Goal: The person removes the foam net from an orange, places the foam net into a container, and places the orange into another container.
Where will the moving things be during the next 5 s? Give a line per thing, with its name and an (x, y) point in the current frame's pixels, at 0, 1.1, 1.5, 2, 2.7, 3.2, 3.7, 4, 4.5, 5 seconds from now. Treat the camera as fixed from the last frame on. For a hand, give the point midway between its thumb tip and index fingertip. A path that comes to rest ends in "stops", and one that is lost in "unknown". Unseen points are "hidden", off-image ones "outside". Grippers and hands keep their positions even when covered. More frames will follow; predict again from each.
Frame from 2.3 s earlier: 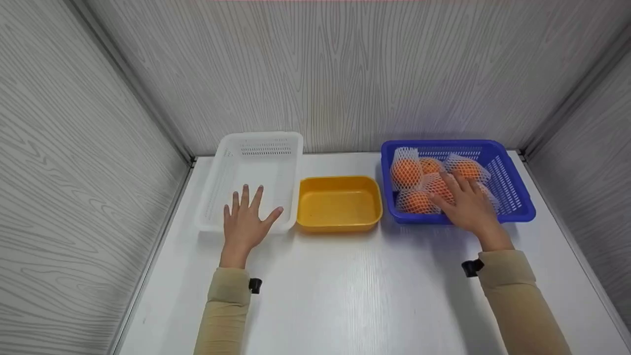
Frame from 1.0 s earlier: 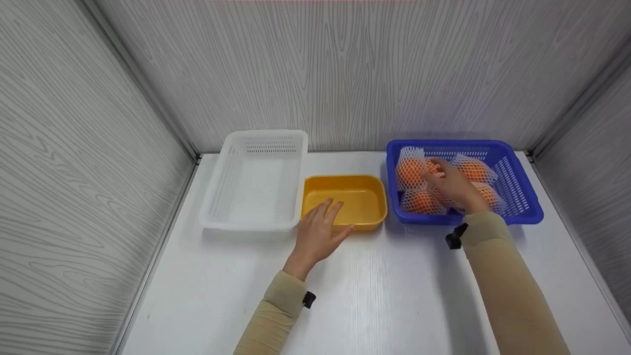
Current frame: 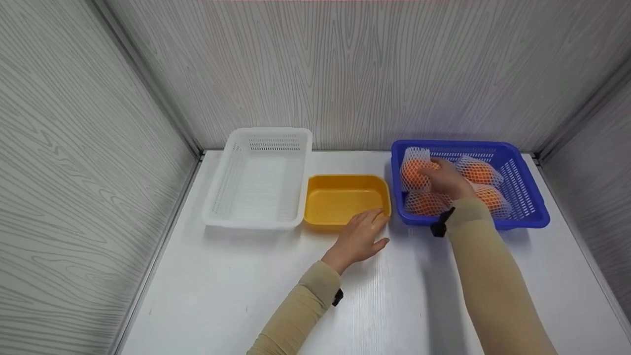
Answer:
orange: (416, 174) (415, 175) (417, 174) (425, 164) (407, 184) (390, 216) (376, 245) (367, 257) (362, 263) (360, 265)
white foam net: (416, 170) (416, 170) (417, 170) (426, 161) (409, 180) (391, 213) (376, 243) (367, 257) (362, 263) (360, 264)
left hand: (384, 223) (395, 222) (397, 222) (396, 217) (370, 221) (354, 231) (349, 242) (350, 248) (353, 253) (352, 253)
right hand: (420, 159) (417, 166) (418, 166) (426, 155) (408, 175) (390, 208) (373, 237) (365, 249) (359, 257) (359, 251)

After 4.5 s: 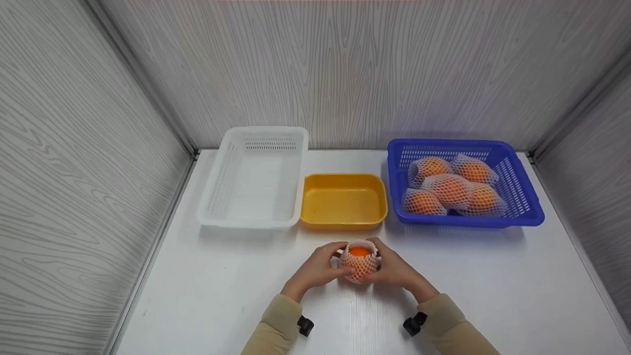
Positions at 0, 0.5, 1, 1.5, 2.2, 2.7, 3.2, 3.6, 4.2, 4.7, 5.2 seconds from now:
right hand: (356, 256) (356, 251) (355, 251) (356, 251) (362, 250) (361, 248) (364, 248) (358, 249) (359, 246) (355, 250) (356, 243)

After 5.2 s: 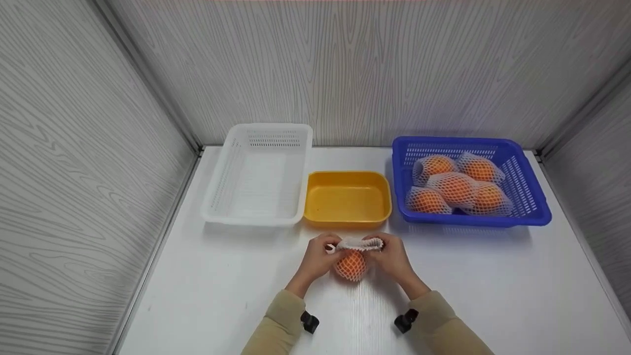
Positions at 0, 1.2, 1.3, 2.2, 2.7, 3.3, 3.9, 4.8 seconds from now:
white foam net: (352, 257) (351, 250) (352, 251) (359, 228) (357, 199) (354, 194) (354, 197) (359, 199)
left hand: (343, 244) (342, 240) (342, 240) (347, 256) (347, 261) stops
right hand: (359, 242) (352, 241) (352, 241) (358, 221) (357, 194) (356, 189) (358, 187) (357, 206)

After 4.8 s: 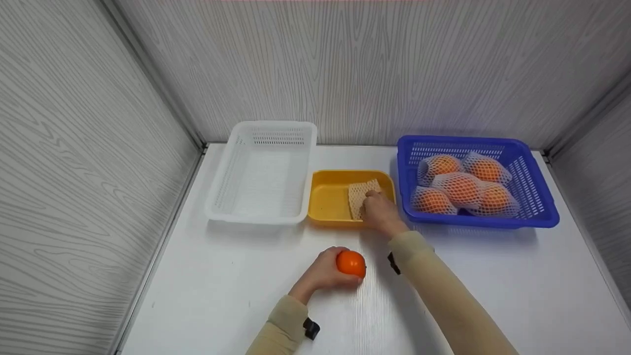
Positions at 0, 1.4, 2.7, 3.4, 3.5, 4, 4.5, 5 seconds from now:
orange: (351, 264) (332, 250) (268, 181) (272, 177) (267, 177) (254, 186) (252, 198) (256, 191)
left hand: (351, 261) (332, 240) (268, 168) (269, 165) (265, 166) (248, 178) (244, 189) (243, 181)
right hand: (361, 205) (344, 209) (304, 199) (301, 202) (300, 203) (300, 207) stops

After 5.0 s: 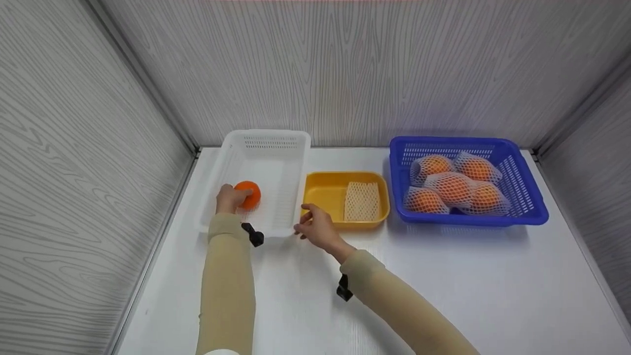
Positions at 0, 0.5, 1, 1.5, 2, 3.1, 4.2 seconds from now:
orange: (247, 194) (252, 188) (248, 171) stops
left hand: (236, 185) (239, 181) (248, 175) (278, 178) (313, 193) (363, 212) (403, 216)
right hand: (293, 211) (297, 209) (307, 211) (335, 203) (367, 190) (436, 160) (443, 175)

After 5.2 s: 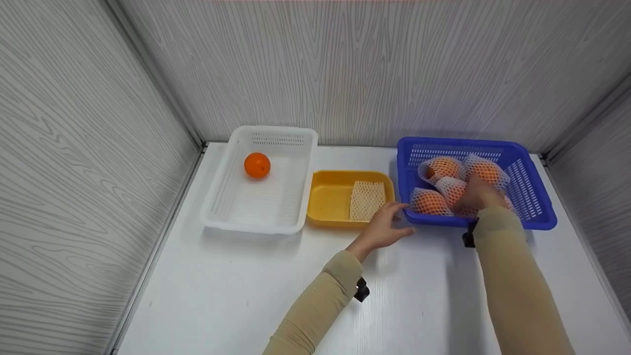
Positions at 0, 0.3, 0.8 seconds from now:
orange: (458, 193) (459, 190) (466, 181)
white foam net: (456, 193) (457, 190) (464, 181)
right hand: (454, 188) (450, 184) (457, 172)

